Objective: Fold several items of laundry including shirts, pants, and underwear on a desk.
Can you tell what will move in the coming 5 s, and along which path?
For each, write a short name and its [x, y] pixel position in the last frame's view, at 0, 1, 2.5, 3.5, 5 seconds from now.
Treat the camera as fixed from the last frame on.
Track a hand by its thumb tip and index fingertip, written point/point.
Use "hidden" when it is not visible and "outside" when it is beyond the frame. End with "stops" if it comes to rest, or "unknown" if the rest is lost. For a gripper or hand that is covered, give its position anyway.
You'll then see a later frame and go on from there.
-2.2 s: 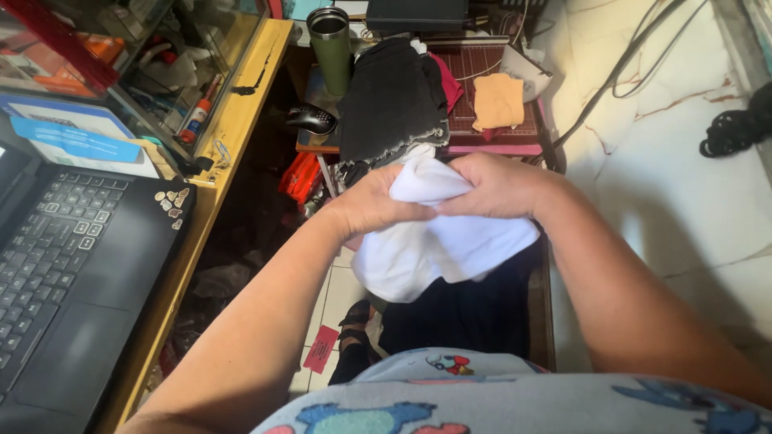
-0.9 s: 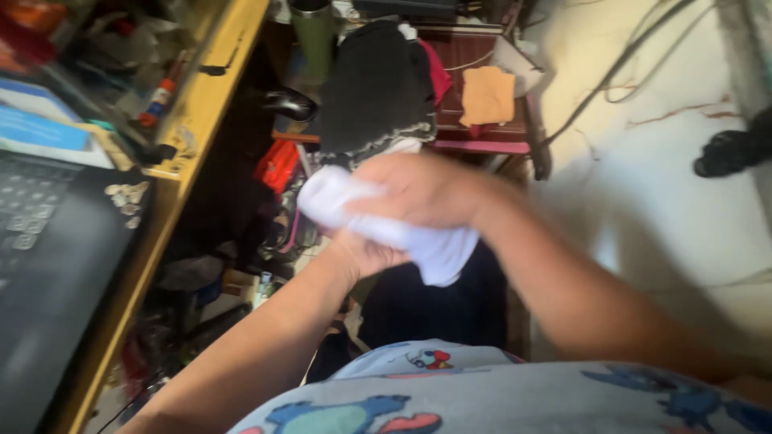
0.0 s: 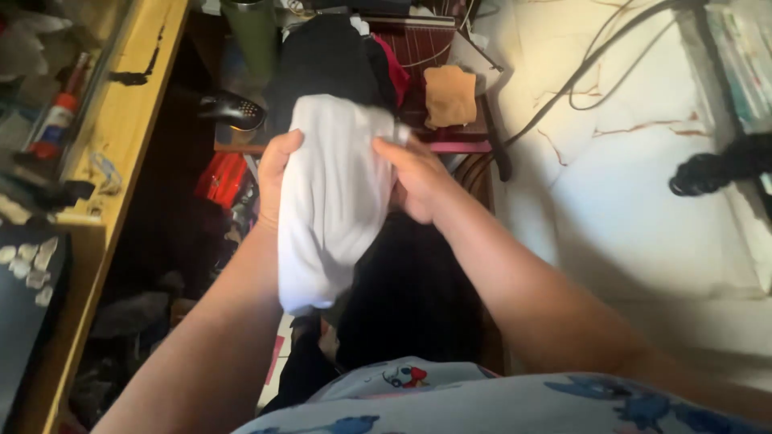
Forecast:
white garment: [334, 193] [337, 57] [341, 65] [347, 54] [283, 152]
black shorts: [410, 295] [410, 295] [410, 295] [410, 295] [429, 308]
left hand: [286, 123]/[349, 114] [348, 54]/[334, 16] [331, 68]/[315, 32] [365, 116]/[351, 83] [428, 320]/[416, 293]
right hand: [387, 126]/[360, 127] [367, 105]/[384, 78] [350, 97]/[361, 73] [410, 124]/[417, 113] [455, 307]/[447, 301]

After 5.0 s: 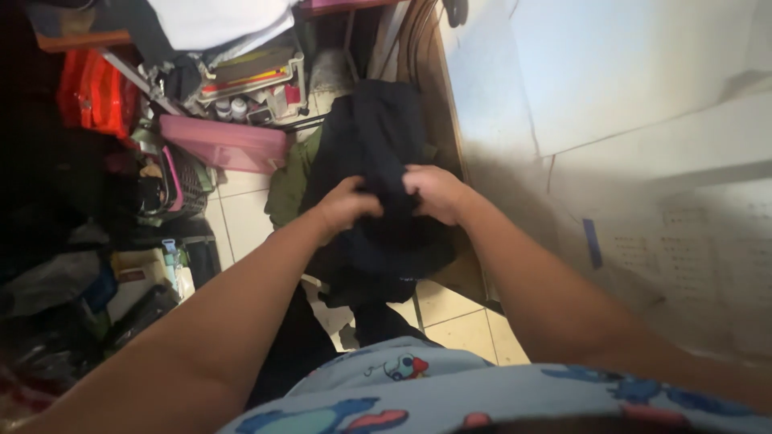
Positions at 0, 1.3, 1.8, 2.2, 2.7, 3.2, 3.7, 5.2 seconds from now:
black shorts: [380, 193] [344, 199] [351, 232] [324, 269] [165, 394] outside outside hidden
left hand: [378, 211]/[362, 181] [272, 115]/[304, 157] [316, 219]/[329, 230] [299, 231]/[317, 246] [109, 271]/[186, 253] outside outside [197, 430]/outside
right hand: [408, 191]/[399, 185] [370, 159]/[363, 130] [387, 147]/[366, 173] [348, 158]/[338, 183] [258, 200]/[251, 221] [154, 275]/[142, 295] [99, 308]/[77, 328] outside

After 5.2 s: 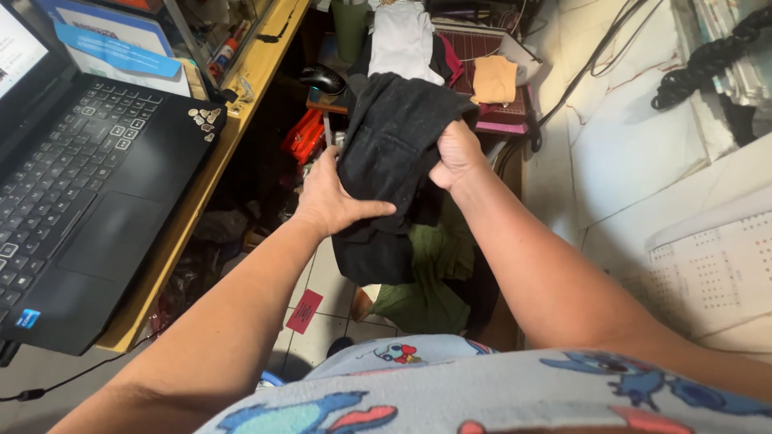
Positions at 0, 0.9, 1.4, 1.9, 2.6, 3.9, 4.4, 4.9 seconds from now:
black shorts: [392, 163] [374, 196] [377, 195] [396, 179] [389, 215] [412, 234] [402, 223] [402, 213]
left hand: [388, 213]/[332, 145] [352, 132]/[356, 136] [362, 112]/[368, 121] [321, 175]/[366, 200] [374, 142]/[397, 160] [361, 189]/[363, 201] [344, 166]/[348, 172] [327, 163]/[326, 169]
right hand: [425, 100]/[410, 98] [483, 153]/[481, 156] [431, 171]/[437, 150] [474, 137]/[467, 133] [422, 206]/[412, 182] [470, 200]/[468, 212] [465, 217]/[456, 218] [475, 213]/[477, 201]

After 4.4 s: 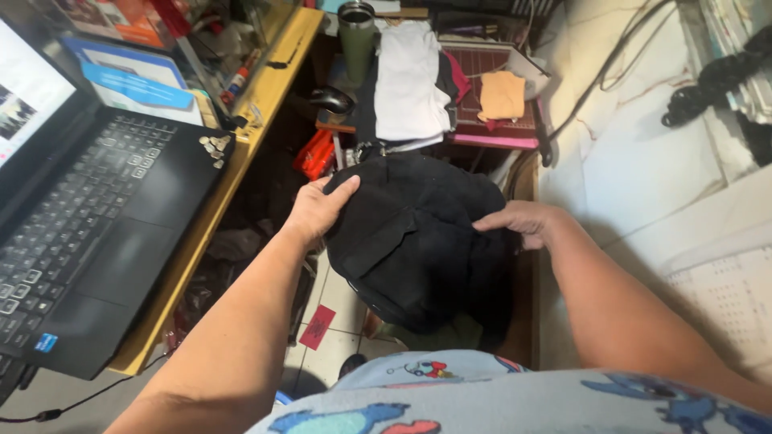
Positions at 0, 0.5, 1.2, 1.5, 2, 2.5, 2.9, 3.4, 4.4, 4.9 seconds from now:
black shorts: [416, 235] [417, 225] [426, 214] [399, 209] [346, 190] [342, 205] [351, 183] [374, 216] [281, 183] [327, 191]
left hand: [359, 182]/[362, 188] [342, 180]/[341, 185] [360, 233]/[364, 255] [323, 214]/[333, 222] [244, 158]/[253, 159] [238, 166]/[245, 159] [278, 125]/[266, 130] [383, 217]/[375, 193] [239, 222]/[210, 191] [304, 263]/[304, 241]
right hand: [479, 227]/[470, 228] [489, 223]/[491, 210] [511, 209]/[481, 184] [482, 199]/[454, 184] [447, 168]/[441, 165] [450, 147]/[445, 143] [435, 103]/[431, 96] [367, 163]/[371, 143] [293, 108]/[247, 119] [351, 139]/[320, 150]

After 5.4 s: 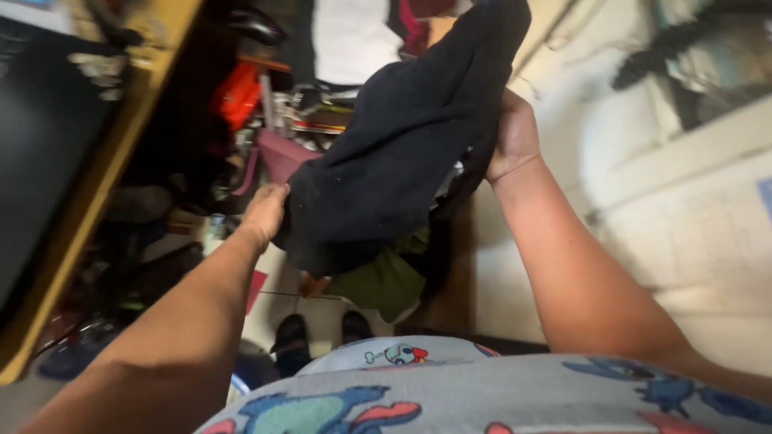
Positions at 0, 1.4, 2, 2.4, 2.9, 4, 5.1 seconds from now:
black shorts: [398, 157] [435, 171] [356, 144] [354, 151] [371, 139] [302, 237] [304, 233]
left hand: [283, 185]/[281, 183] [340, 193]/[350, 221] [190, 134]/[245, 150] [249, 184]/[251, 171] [253, 197]/[259, 179] [254, 194]/[276, 204] [245, 169]/[279, 171]
right hand: [488, 81]/[457, 71] [527, 87]/[500, 78] [480, 35]/[442, 29] [470, 67]/[439, 61] [491, 24]/[455, 25] [386, 186]/[347, 223] [361, 188]/[346, 175]

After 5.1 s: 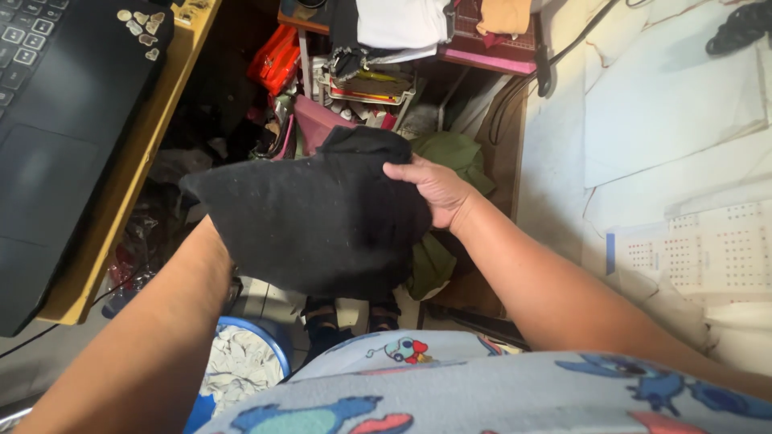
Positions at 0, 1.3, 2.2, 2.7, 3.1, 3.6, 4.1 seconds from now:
black shorts: [326, 217] [321, 200] [343, 202] [342, 196] [342, 202] [345, 199] [329, 199]
left hand: [264, 149]/[300, 150] [275, 159]/[302, 149] [307, 172]/[334, 165] [327, 171]/[355, 167] [323, 167]/[349, 155] [353, 191]/[371, 170] [391, 219]/[398, 187]
right hand: [387, 169]/[370, 154] [407, 140]/[376, 150] [413, 130]/[397, 120] [416, 127]/[398, 118] [406, 132]/[396, 109] [405, 128]/[397, 107] [412, 166]/[378, 196]

